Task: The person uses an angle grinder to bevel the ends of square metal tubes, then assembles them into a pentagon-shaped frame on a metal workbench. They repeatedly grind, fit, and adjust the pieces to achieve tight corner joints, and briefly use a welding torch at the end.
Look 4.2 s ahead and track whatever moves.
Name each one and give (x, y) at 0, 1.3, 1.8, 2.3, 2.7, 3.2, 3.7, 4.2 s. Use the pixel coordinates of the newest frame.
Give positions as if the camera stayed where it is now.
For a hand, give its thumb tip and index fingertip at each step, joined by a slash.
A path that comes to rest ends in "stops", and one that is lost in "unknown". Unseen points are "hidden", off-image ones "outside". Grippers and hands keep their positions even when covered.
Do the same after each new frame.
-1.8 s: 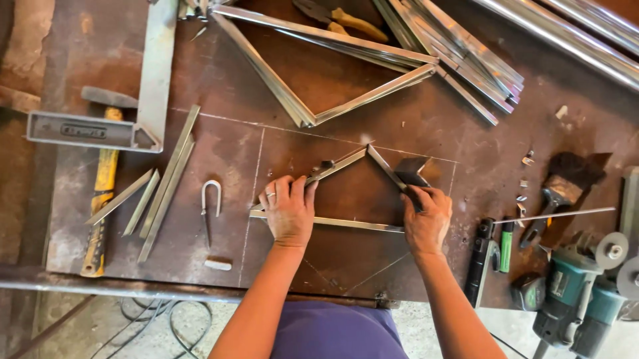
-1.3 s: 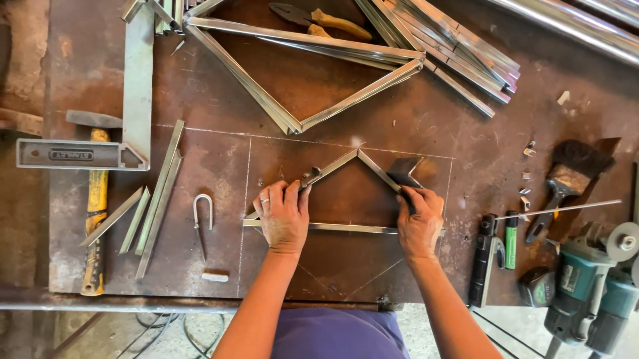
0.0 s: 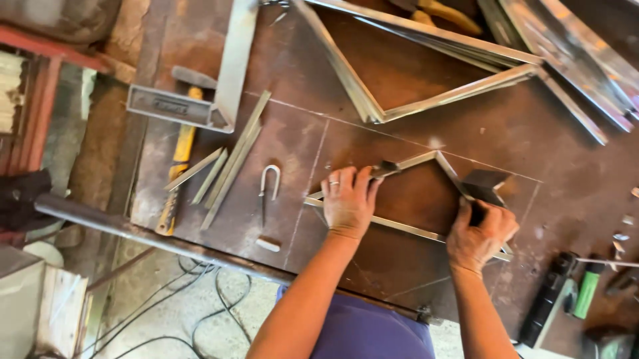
left hand: (383, 180)/(370, 168) (383, 186)/(370, 178) (380, 188)/(368, 178) (383, 188)/(361, 182) (388, 190)/(360, 190) (380, 188)/(358, 189) (375, 189)/(356, 189) (382, 183)/(361, 182)

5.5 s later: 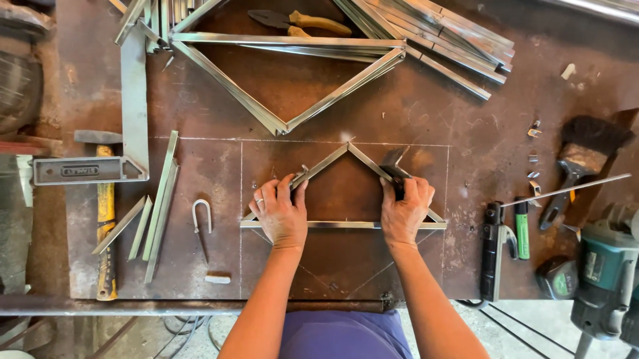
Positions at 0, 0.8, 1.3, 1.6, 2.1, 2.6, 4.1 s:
left hand: (309, 181)/(292, 176) (311, 181)/(296, 176) (319, 187)/(295, 192) (319, 188)/(296, 194) (315, 184)/(292, 189) (309, 183)/(292, 181) (309, 180)/(293, 177)

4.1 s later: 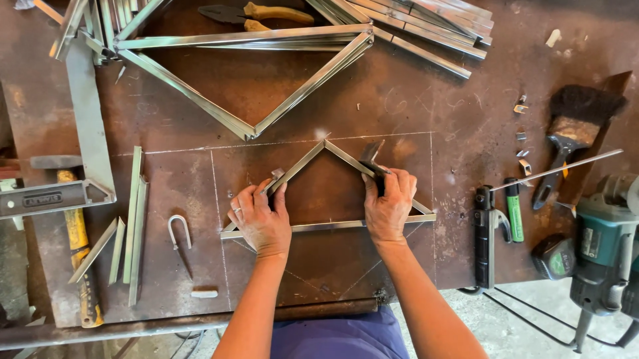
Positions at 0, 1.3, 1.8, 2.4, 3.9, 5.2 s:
left hand: (287, 183)/(270, 181) (289, 183)/(270, 182) (289, 182)/(270, 183) (286, 181)/(266, 181) (287, 182)/(265, 189) (300, 188)/(269, 189)

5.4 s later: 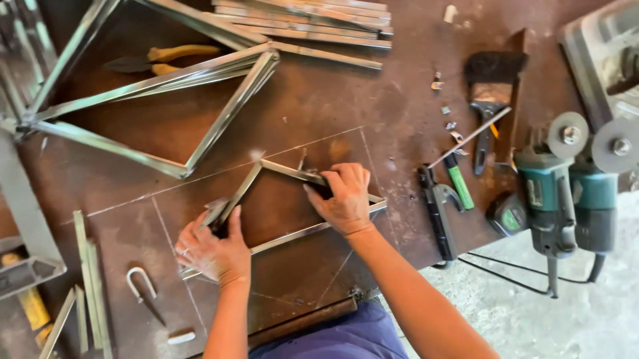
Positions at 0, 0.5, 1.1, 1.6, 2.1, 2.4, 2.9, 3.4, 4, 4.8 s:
short square metal tube: (323, 182) (325, 183) (293, 224) (333, 297) (400, 319) (409, 332) (366, 321) (326, 265) (292, 237) (294, 229)
dark teal Makita angle grinder: (548, 194) (548, 194) (548, 194) (548, 194) (544, 212) (562, 212) (567, 201) (602, 269) (405, 235) (390, 221)
left hand: (244, 208)/(210, 214) (237, 212)/(197, 215) (295, 278)/(289, 250) (333, 313)/(347, 314) (406, 330)/(410, 311) (410, 340)/(418, 325) (368, 332)/(375, 321) (325, 259)/(336, 259) (298, 226)/(311, 229) (296, 224)/(303, 220)
right hand: (302, 183)/(321, 176) (307, 187)/(324, 177) (325, 259)/(322, 250) (390, 291)/(389, 277) (528, 233)/(553, 227) (566, 229)/(559, 228) (561, 227)/(554, 216) (555, 312)/(594, 276) (414, 293)/(429, 217) (401, 280)/(411, 207)

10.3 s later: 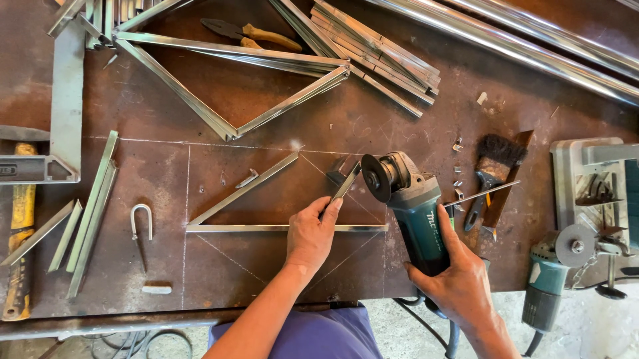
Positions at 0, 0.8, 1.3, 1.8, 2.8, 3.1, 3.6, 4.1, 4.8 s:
right hand: (413, 271)/(441, 204) (413, 272)/(441, 206) (413, 272)/(440, 204) (412, 270)/(439, 204) (410, 270)/(435, 205) (405, 277)/(434, 215) (408, 275)/(435, 211) stops

